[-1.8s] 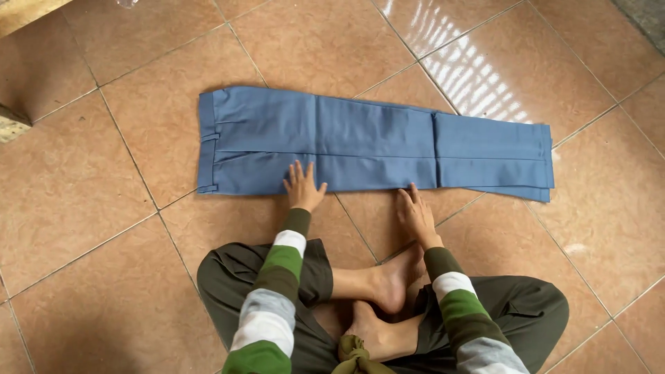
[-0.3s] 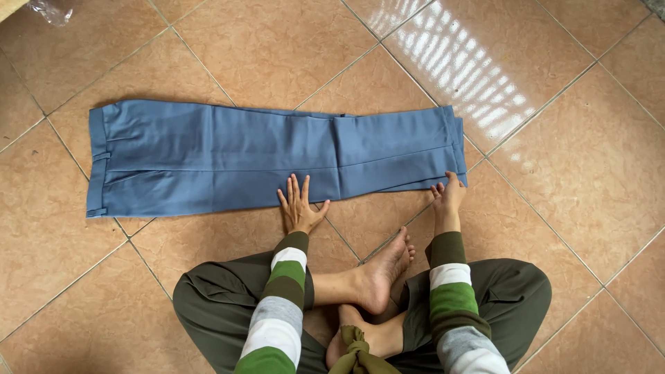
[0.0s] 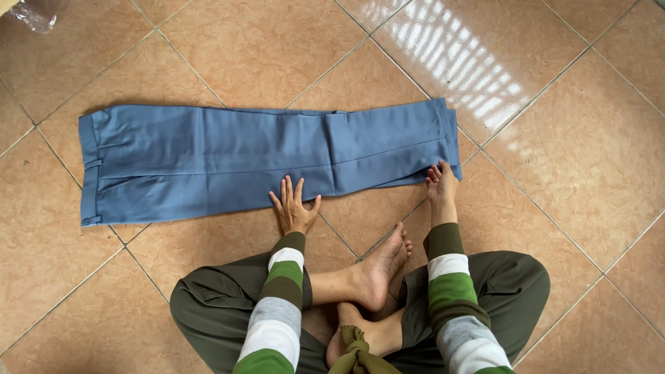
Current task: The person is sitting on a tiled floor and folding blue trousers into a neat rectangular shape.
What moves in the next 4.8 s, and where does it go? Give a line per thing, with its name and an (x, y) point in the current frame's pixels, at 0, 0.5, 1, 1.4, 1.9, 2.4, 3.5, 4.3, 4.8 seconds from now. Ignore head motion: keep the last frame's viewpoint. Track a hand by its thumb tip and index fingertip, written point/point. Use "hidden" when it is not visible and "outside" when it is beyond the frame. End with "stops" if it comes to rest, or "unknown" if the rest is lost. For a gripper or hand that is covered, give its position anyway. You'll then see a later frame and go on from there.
blue trousers: (267, 158) (269, 160) (268, 160) (268, 160) (268, 160) (268, 160) (259, 159) (317, 150) (289, 150)
left hand: (319, 197)/(302, 178) (318, 201)/(300, 175) (313, 197)/(299, 172) (309, 192)/(295, 171) stops
right hand: (439, 159)/(443, 168) (445, 156)/(445, 160) (421, 169)/(445, 159) (315, 187)/(315, 166) (403, 149)/(416, 133) (321, 174)/(322, 149) (400, 142)/(416, 126) (427, 142)/(435, 123) (313, 160)/(324, 139)

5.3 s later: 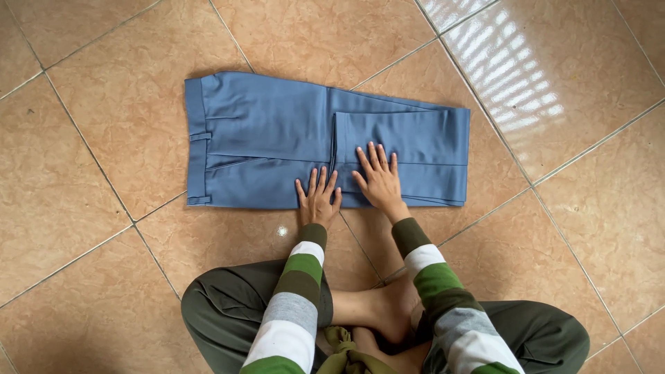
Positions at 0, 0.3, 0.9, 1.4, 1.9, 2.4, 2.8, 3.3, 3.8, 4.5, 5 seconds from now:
blue trousers: (324, 145) (324, 145) (324, 145) (328, 147) (305, 146) (339, 160) (373, 177) (349, 182) (353, 177) stops
left hand: (338, 189)/(337, 170) (337, 189)/(338, 170) (339, 191)/(337, 171) (339, 191)/(337, 171) (339, 190)/(339, 171) (366, 201)/(368, 180) (313, 195)/(309, 183) (293, 178)/(295, 172) (335, 204)/(321, 173) (343, 218)/(337, 176) (313, 191)/(303, 160)
right hand: (354, 171)/(361, 147) (440, 159)/(457, 139) (340, 168)/(344, 141) (462, 145)/(485, 136) (396, 166)/(408, 147) (405, 187)/(408, 162) (452, 171)/(459, 154) (299, 205)/(304, 181) (335, 192)/(337, 168) (345, 160)/(340, 138) (388, 163)/(401, 145)

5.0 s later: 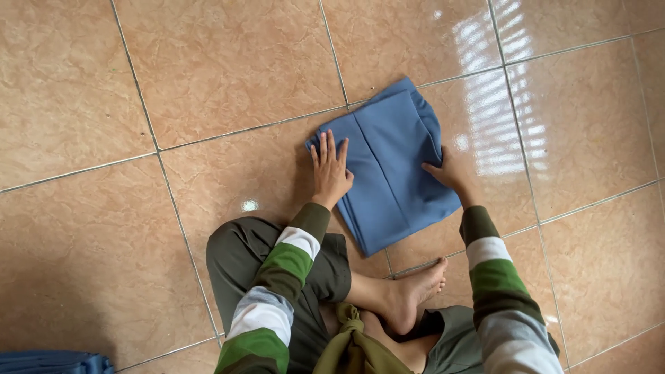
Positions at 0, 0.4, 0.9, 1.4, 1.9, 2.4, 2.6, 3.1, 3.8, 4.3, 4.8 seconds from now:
blue trousers: (387, 166) (508, 133) (389, 154) (384, 150) (384, 150) (384, 146) (387, 150) (360, 143) outside outside outside
left hand: (345, 172)/(346, 138) (352, 146)/(350, 134) (347, 149)/(337, 121) (364, 174)/(349, 138) (357, 160)/(342, 131) (348, 152)/(320, 137) (356, 149)/(333, 142) (308, 141)/(299, 137) outside outside outside
right hand: (422, 165)/(435, 151) (525, 140)/(537, 104) (341, 182)/(337, 156) (416, 186)/(434, 166) (378, 160)/(396, 136) (415, 161)/(433, 163) (410, 157)/(430, 156) (402, 138)/(417, 126) (33, 234)/(57, 181) outside outside

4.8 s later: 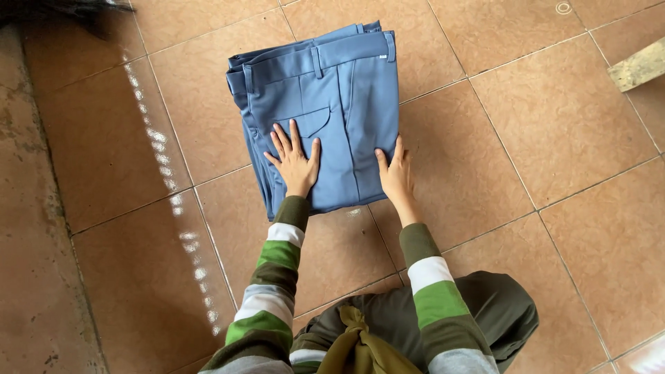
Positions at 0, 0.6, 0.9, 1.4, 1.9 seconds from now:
left hand: (317, 140)/(291, 121) (313, 144)/(289, 125) (321, 147)/(303, 123) (315, 143)/(291, 123) (510, 188)/(510, 150)
right hand: (377, 151)/(399, 137) (390, 146)/(407, 124) (347, 150)/(363, 122) (405, 165)/(423, 152) (540, 222)/(569, 217)

